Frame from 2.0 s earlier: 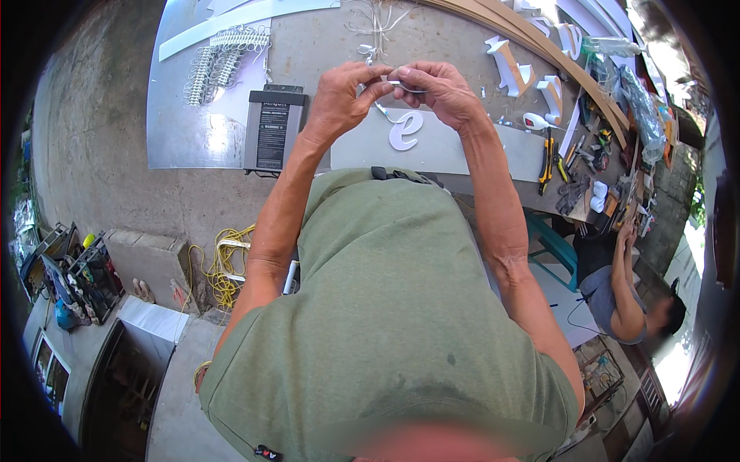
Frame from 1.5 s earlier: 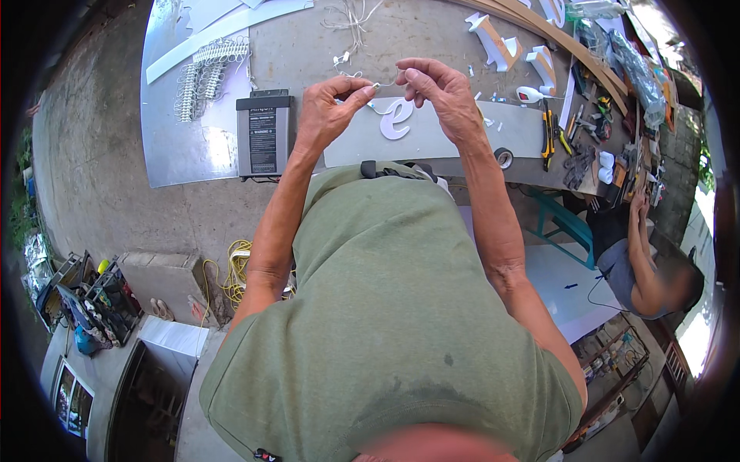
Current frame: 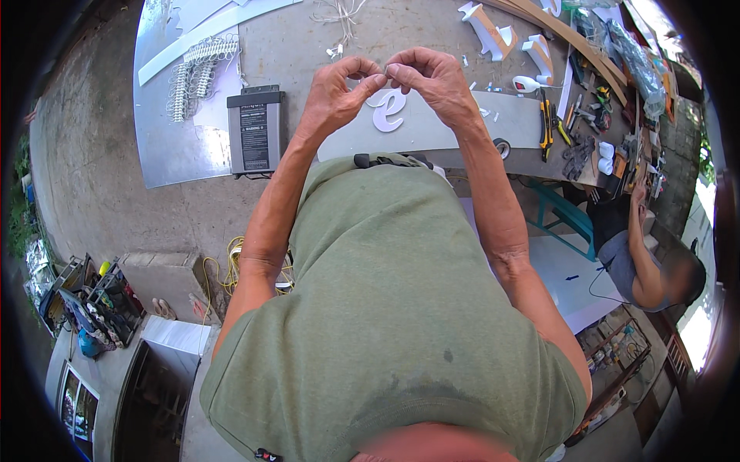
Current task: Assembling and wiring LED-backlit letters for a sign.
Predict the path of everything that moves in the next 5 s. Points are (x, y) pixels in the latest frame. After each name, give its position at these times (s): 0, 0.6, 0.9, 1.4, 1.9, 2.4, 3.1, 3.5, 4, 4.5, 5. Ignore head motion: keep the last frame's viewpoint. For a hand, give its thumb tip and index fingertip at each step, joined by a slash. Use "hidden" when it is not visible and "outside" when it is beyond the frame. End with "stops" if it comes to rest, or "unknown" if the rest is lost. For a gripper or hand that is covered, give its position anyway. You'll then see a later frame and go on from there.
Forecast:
short string of white LED modules: (375, 88) (366, 82) (359, 76) (358, 78) (354, 79) (352, 80) (357, 85) (357, 70) (355, 68) (366, 86) (358, 79)
left hand: (385, 80)/(379, 75) (387, 78)/(382, 71) (386, 73)/(382, 63) (389, 73)/(382, 66) (385, 74)/(380, 67) (381, 70)/(375, 61) (375, 73)/(372, 68) (353, 64)/(357, 63) (366, 70)/(359, 43) (364, 70)/(370, 67) (370, 85)/(373, 86)
right hand: (392, 70)/(387, 67) (391, 69)/(389, 66) (391, 66)/(391, 63) (389, 65)/(390, 62) (388, 66)/(388, 64) (382, 63)/(383, 61) (382, 68)/(384, 68) (388, 65)/(383, 67) (392, 62)/(385, 62) (390, 71)/(385, 71) (390, 77)/(363, 64)

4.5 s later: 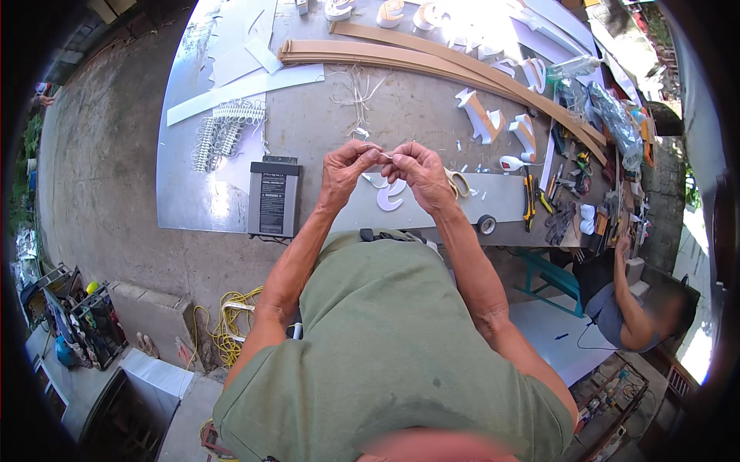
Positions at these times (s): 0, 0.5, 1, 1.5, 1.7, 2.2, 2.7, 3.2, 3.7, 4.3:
left hand: (375, 154)/(379, 152) (379, 169)/(380, 169) (381, 175)/(383, 174) (383, 165)/(382, 161) (382, 163)/(382, 159) (383, 163)/(384, 160) (385, 163)/(385, 160) (384, 169)/(383, 169) (364, 158)/(366, 155) (374, 155)/(376, 156)
right hand: (396, 157)/(392, 157) (396, 163)/(376, 151) (393, 167)/(393, 163) (399, 168)/(399, 159) (398, 169)/(397, 159) (395, 165)/(395, 160) (395, 165)/(398, 161) (395, 170)/(396, 167) (468, 131)/(467, 132) (389, 160)/(388, 154)

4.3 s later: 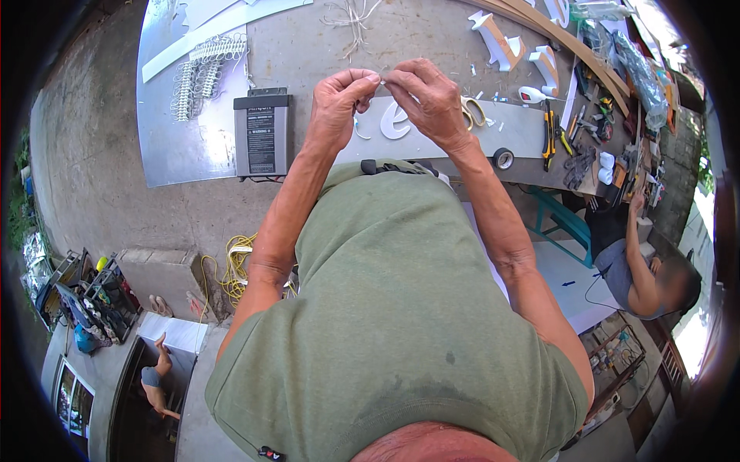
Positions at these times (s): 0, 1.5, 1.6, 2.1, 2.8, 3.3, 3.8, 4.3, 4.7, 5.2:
short string of white LED modules: (363, 97) (364, 98) (364, 98) (369, 104) (348, 105) (356, 92) stops
thin pale wire: hidden hidden hidden hidden hidden hidden (367, 28) (378, 41) (357, 26) (346, 33)
left hand: (374, 79)/(377, 80) (377, 87)/(379, 87) (378, 87)/(379, 87) (375, 82)/(378, 81) (384, 88)/(384, 83) (365, 91)/(365, 86) (357, 58)/(360, 58) (368, 29)/(375, 27) (351, 14)/(354, 13) (335, 25)/(338, 26)
right hand: (392, 84)/(391, 76) (422, 75)/(421, 61) (412, 80)/(412, 65) (393, 93)/(395, 91) (448, 89)/(445, 85) (376, 35)/(378, 26) (392, 20)/(388, 25) (397, 70)/(394, 73) (382, 60)/(375, 55) (393, 14)/outside

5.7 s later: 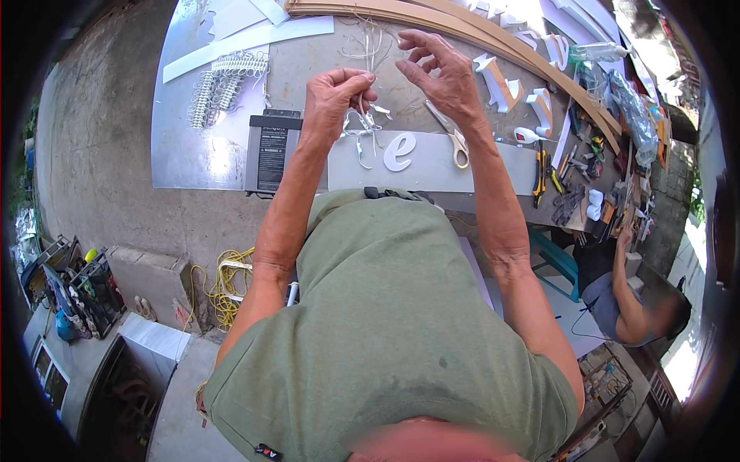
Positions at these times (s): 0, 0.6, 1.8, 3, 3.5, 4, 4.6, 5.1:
thin pale wire: (368, 76) (381, 106) (397, 109) (412, 116) (409, 129) (412, 135) (424, 107) (464, 121)
left hand: (369, 76)/(372, 77) (401, 88)/(402, 80) (397, 102)/(397, 100) (404, 120)/(399, 116) (416, 139)/(412, 132) (413, 147)/(410, 143) (344, 101)/(349, 92) (348, 165)/(352, 157)
right hand: (406, 58)/(406, 35) (412, 85)/(416, 82) (420, 110)/(417, 112) (433, 122)/(433, 106) (423, 128)/(425, 126) (430, 122)/(432, 121) (477, 93)/(479, 91) (480, 122)/(482, 119)

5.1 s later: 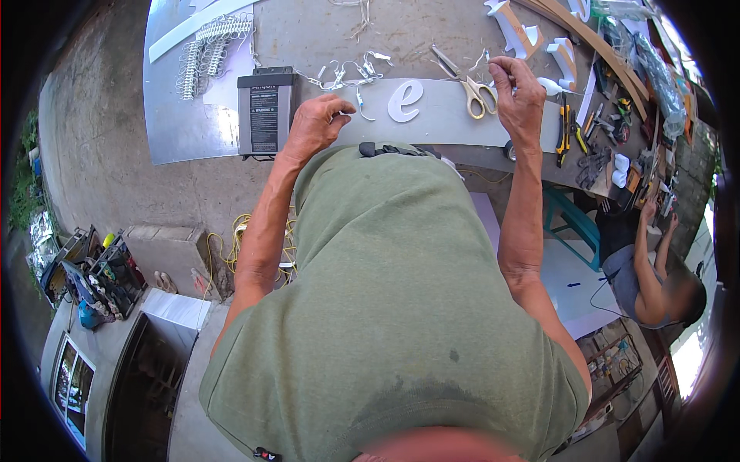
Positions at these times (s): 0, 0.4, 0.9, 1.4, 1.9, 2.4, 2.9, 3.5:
short string of white LED modules: (356, 76) (356, 76) (356, 76) (356, 76) (356, 76) (353, 73) (378, 79) (394, 88)
thin pale wire: (474, 65) (476, 71) (475, 75) (414, 102) (376, 81) (374, 70) (371, 57) (405, 56)
left hand: (349, 118)/(352, 109) (351, 79)/(353, 70) (337, 46)/(336, 41) (539, 291)/(544, 277) (592, 356)/(558, 324) (582, 313)/(570, 274) (334, 68)/(328, 61) (380, 59)/(390, 58)
right hand: (493, 65)/(495, 63) (494, 76)/(496, 73) (493, 83)/(495, 81) (423, 95)/(423, 92) (379, 91)/(379, 89) (339, 80)/(335, 84) (374, 78)/(373, 73) (394, 90)/(394, 84)

